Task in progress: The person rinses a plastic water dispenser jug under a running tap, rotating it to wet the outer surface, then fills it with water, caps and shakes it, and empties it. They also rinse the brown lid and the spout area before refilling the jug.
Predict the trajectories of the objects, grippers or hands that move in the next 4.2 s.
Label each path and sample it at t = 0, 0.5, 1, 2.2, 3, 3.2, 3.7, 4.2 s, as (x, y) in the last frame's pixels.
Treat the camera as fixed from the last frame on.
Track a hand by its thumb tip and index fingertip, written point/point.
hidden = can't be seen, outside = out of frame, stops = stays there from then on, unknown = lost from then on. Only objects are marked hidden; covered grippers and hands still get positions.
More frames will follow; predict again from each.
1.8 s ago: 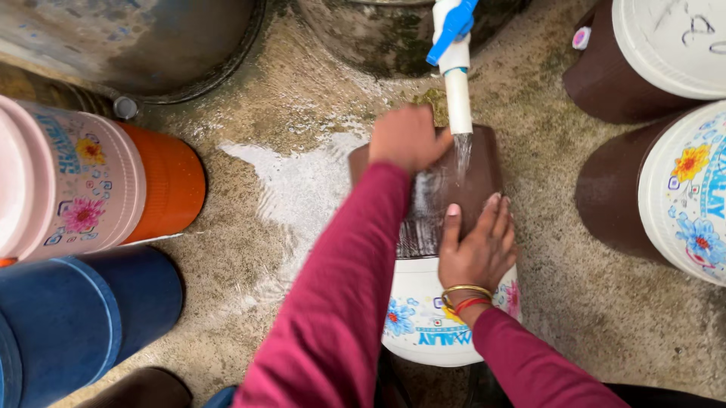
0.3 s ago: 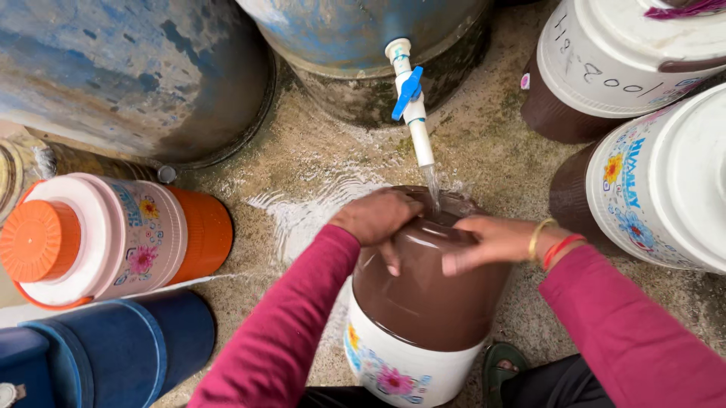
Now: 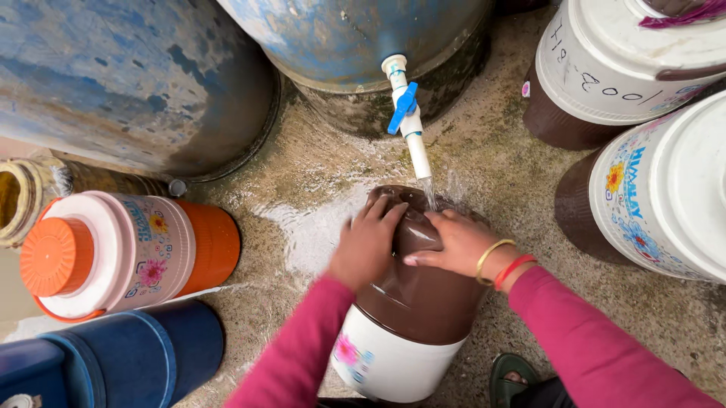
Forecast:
brown and white plastic water dispenser jug: (411, 295) (383, 270) (381, 268) (370, 254) (373, 254) (371, 255) (382, 259) (385, 259)
left hand: (395, 246)/(403, 199) (440, 276)/(392, 212) (423, 251)/(399, 204) (393, 220)/(374, 184) (395, 221)/(377, 185) (400, 223)/(382, 185) (441, 235)/(401, 193) (442, 253)/(401, 209)
right hand: (411, 263)/(430, 211) (399, 232)/(414, 212) (435, 189)/(432, 192) (428, 255)/(422, 251) (451, 265)/(438, 272) (460, 253)/(454, 259) (425, 187)/(413, 203) (414, 208)/(425, 180)

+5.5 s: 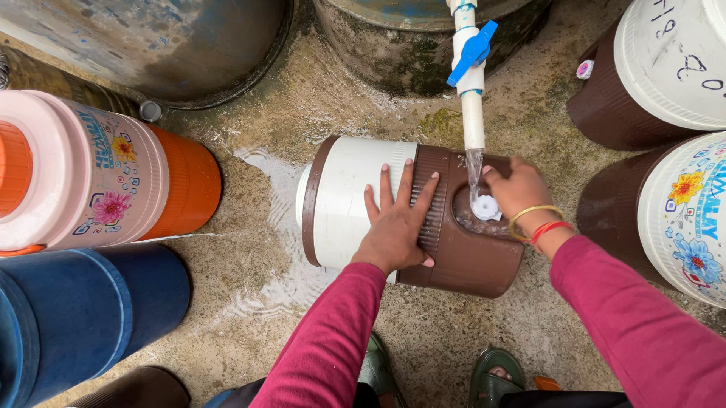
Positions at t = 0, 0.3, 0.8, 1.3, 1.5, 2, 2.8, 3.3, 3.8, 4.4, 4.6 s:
brown and white plastic water dispenser jug: (411, 215) (411, 215) (414, 216) (413, 217) (412, 217) (413, 217) (415, 217) (412, 234) (411, 231) (414, 229) (414, 226)
right hand: (483, 169)/(509, 157) (471, 208)/(477, 189) (498, 226)/(502, 204) (501, 224)/(494, 207) (503, 224)/(489, 205) (489, 229)/(508, 211) (544, 204)/(549, 187) (481, 217)/(481, 203) (485, 201)/(483, 200) (451, 204)/(460, 178) (446, 201)/(443, 169)

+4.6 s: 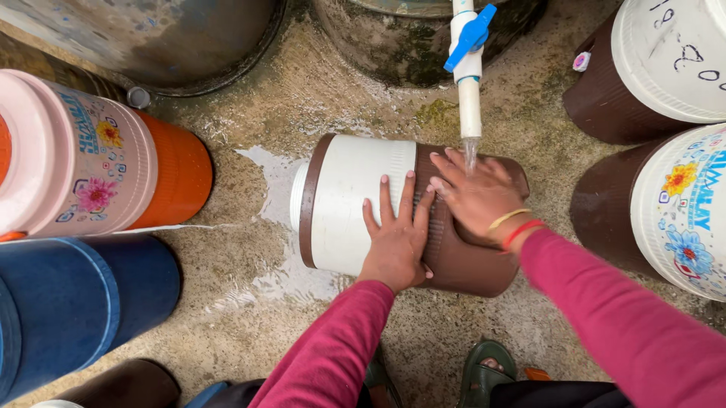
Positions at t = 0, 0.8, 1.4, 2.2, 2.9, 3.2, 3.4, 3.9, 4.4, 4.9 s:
brown and white plastic water dispenser jug: (408, 214) (410, 201) (404, 207) (398, 245) (389, 238) (386, 238) (390, 238) (389, 245) (383, 230) (383, 227)
left hand: (427, 278)/(426, 187) (401, 249)/(430, 164) (438, 204)/(357, 153) (420, 240)/(373, 172) (409, 217)/(392, 167) (419, 226)/(403, 185) (423, 233)/(407, 191) (428, 244)/(411, 201) (410, 204)/(390, 170) (407, 205)/(387, 171)
right hand: (441, 189)/(439, 157) (482, 201)/(505, 205) (442, 170)/(471, 158) (457, 193)/(469, 171) (489, 179)/(492, 164) (514, 191)/(523, 169) (488, 180)/(484, 164) (432, 168)/(440, 162) (480, 263)/(471, 232) (485, 274)/(481, 259)

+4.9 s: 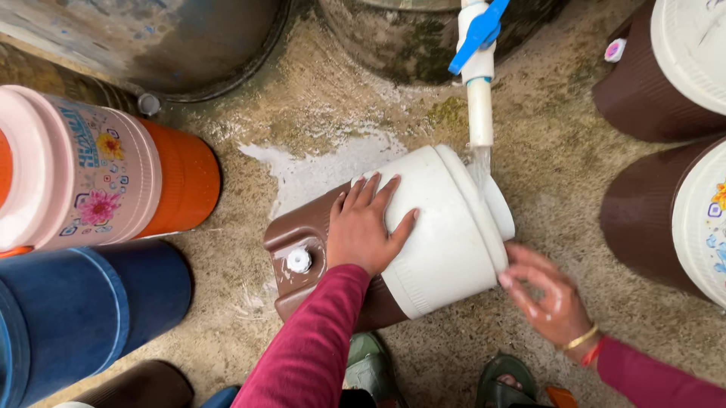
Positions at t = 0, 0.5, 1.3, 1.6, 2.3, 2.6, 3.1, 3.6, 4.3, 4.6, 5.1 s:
brown and white plastic water dispenser jug: (388, 238) (389, 248) (395, 253) (394, 258) (422, 274) (423, 279) (482, 302) (481, 309) (474, 301) (479, 309) (484, 306)
left hand: (414, 215)/(393, 177) (420, 232)/(399, 190) (429, 223)/(404, 192) (444, 220)/(422, 190) (478, 210)/(457, 187) (430, 188)/(417, 182) (467, 203)/(420, 192) (424, 228)/(384, 196) (447, 217)/(414, 179) (467, 318)/(455, 196) (492, 317)/(459, 212)
right hand: (501, 287)/(497, 271) (436, 173)/(445, 148) (474, 203)/(478, 218) (497, 198)/(492, 220) (523, 233)/(531, 247) (474, 263)/(533, 228) (474, 280)/(495, 196) (450, 331)/(472, 222) (478, 297)/(472, 203) (496, 294)/(492, 204) (507, 269)/(520, 208)

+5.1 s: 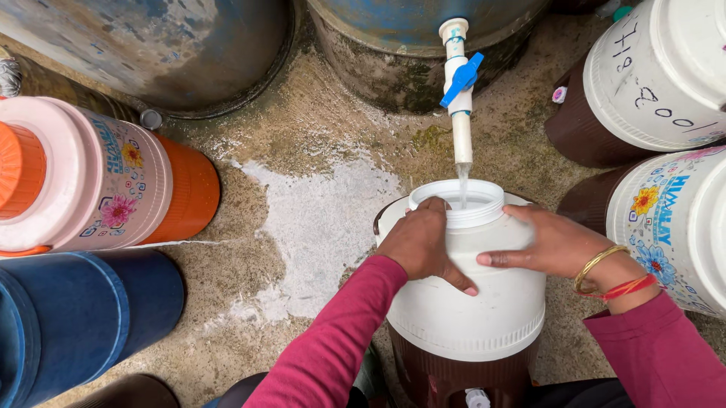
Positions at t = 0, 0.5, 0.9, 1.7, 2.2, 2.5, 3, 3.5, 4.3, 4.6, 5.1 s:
brown and white plastic water dispenser jug: (463, 295) (462, 266) (458, 267) (465, 268) (452, 309) (449, 318) (462, 285) (459, 264) (466, 271) (457, 271) (458, 270)
left hand: (470, 300)/(441, 219) (469, 279)/(448, 168) (458, 290)/(410, 174) (473, 289)/(426, 174) (479, 307)/(433, 241) (469, 313)/(427, 258) (495, 267)/(448, 206) (489, 223)/(448, 153) (486, 245)/(458, 193) (466, 238)/(427, 187) (472, 235)/(409, 180)
right hand: (480, 262)/(488, 216) (474, 243)/(512, 183) (482, 240)/(516, 201) (493, 175)/(521, 141) (471, 229)/(475, 182) (476, 239)/(470, 189) (505, 192)/(515, 157) (491, 236)/(509, 185) (499, 250)/(532, 213) (480, 249)/(512, 207) (481, 211)/(514, 176)

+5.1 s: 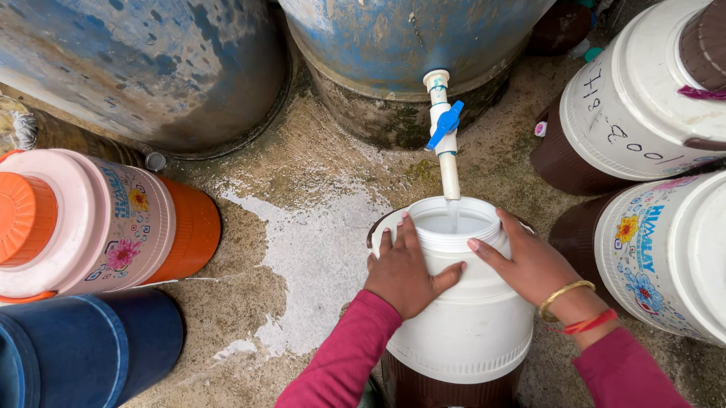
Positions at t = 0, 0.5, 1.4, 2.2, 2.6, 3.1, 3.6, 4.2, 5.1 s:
brown and white plastic water dispenser jug: (454, 304) (453, 309) (454, 312) (456, 311) (456, 311) (441, 318) (432, 301) (420, 292) (419, 295)
left hand: (465, 269)/(402, 216) (460, 274)/(401, 219) (465, 294)/(403, 231) (470, 294)/(403, 232) (471, 293)/(404, 231) (413, 264)/(371, 243) (373, 274)/(365, 259) (361, 281)/(362, 283) (397, 266)/(375, 259)
right hand: (473, 245)/(502, 210) (466, 249)/(501, 210) (466, 269)/(508, 239) (468, 270)/(508, 228) (467, 267)/(499, 224) (433, 315)/(464, 285) (459, 341)/(478, 302) (463, 349)/(466, 317) (436, 160)/(443, 142)

